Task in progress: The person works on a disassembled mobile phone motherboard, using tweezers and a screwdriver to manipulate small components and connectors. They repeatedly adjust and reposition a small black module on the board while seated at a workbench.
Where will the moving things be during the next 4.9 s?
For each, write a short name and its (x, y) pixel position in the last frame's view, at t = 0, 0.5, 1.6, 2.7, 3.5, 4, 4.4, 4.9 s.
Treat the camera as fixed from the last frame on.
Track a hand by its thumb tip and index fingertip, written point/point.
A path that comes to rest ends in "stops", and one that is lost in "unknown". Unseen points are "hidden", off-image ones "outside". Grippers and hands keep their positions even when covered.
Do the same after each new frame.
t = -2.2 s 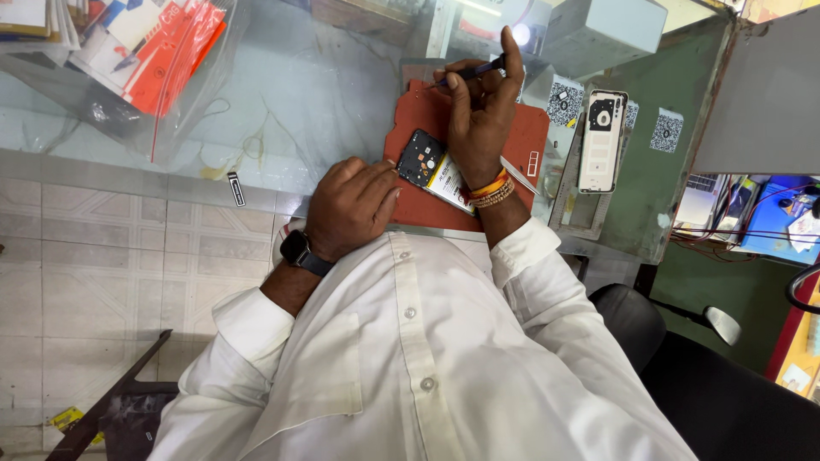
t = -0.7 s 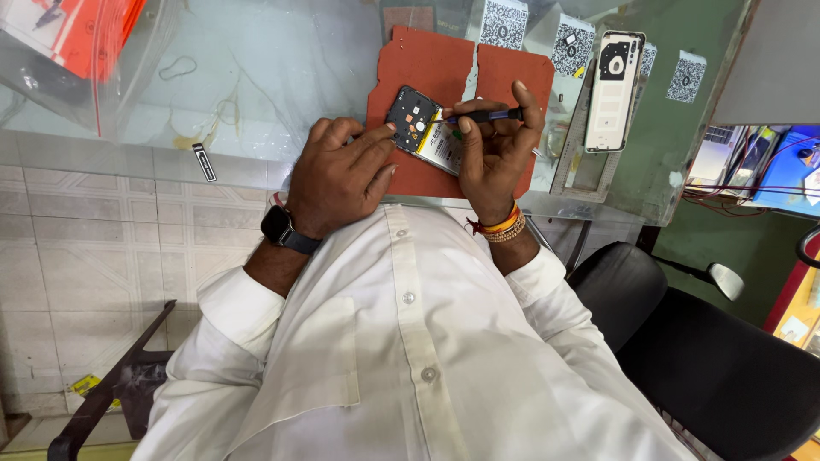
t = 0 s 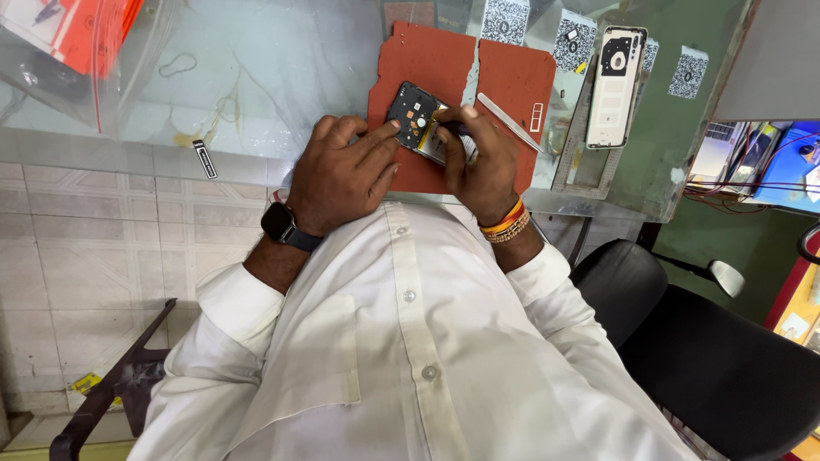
blue precision screwdriver: (454, 125) (444, 116) (439, 121) (448, 26) (501, 100) (497, 89) (497, 91) (488, 96)
left hand: (394, 165)/(394, 142) (392, 166)/(396, 138) (403, 163)/(406, 110) (391, 161)/(384, 115) (403, 168)/(411, 118) stops
right hand: (446, 129)/(467, 99) (445, 121)/(454, 83) (436, 123)/(447, 85) (441, 32)/outside (498, 101)/(546, 63) (493, 91)/(535, 55) (493, 94)/(534, 57) (475, 101)/(513, 64)

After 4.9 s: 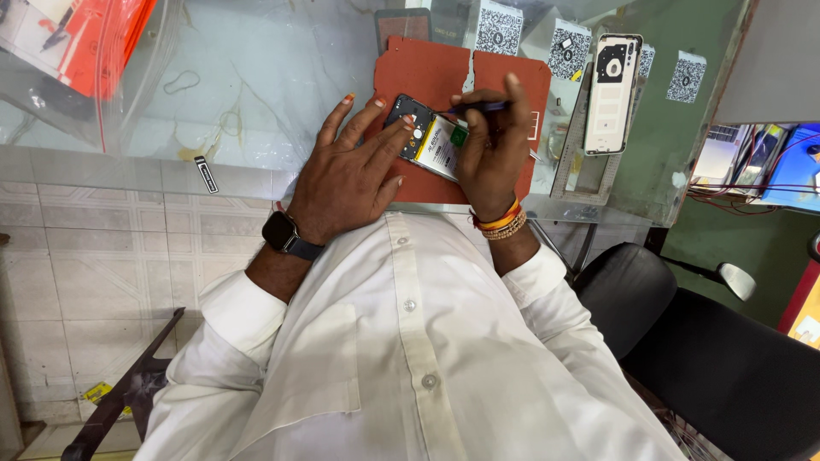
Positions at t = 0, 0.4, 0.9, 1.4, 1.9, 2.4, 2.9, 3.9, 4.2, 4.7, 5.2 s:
blue precision screwdriver: (480, 106) (445, 116) (450, 115) (447, 116) (450, 107) (450, 106) (445, 94) (457, 48) (493, 107) (468, 123) (461, 121)
left hand: (399, 174)/(407, 124) (385, 172)/(384, 136) (362, 167)/(363, 159) (371, 170)/(371, 159) (372, 168)/(371, 157) (372, 168)/(371, 157) (373, 168)/(370, 155) (374, 170)/(372, 155) (381, 174)/(379, 142) (387, 178)/(388, 145) (389, 182)/(389, 149)
right hand: (468, 111)/(503, 75) (436, 115)/(448, 78) (445, 111)/(458, 72) (437, 117)/(456, 75) (442, 111)/(459, 65) (446, 109)/(459, 65) (434, 95)/(459, 42) (441, 51)/outside (476, 106)/(542, 63) (453, 127)/(508, 80) (445, 127)/(494, 80)

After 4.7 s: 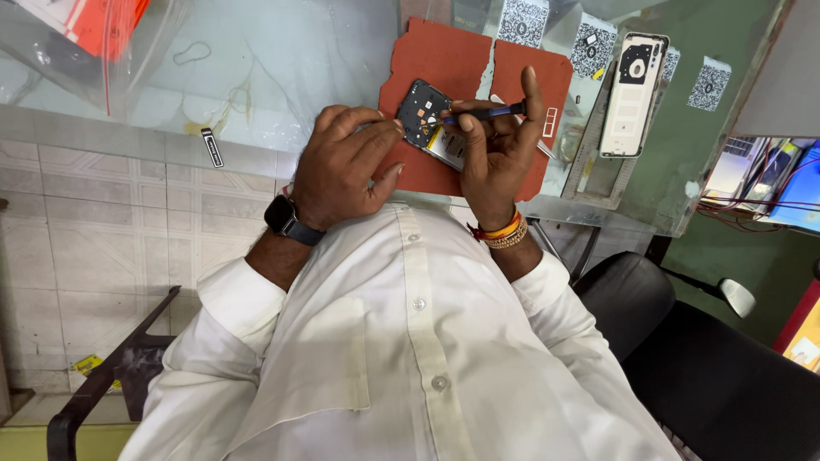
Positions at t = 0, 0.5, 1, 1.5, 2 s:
left hand: (396, 164)/(399, 130) (398, 168)/(400, 135) (399, 169)/(400, 135) (397, 174)/(408, 131) (356, 150)/(361, 106)
right hand: (468, 116)/(530, 70) (459, 115)/(516, 69) (454, 119)/(506, 76) (410, 143)/(418, 101) (399, 134)/(410, 86)

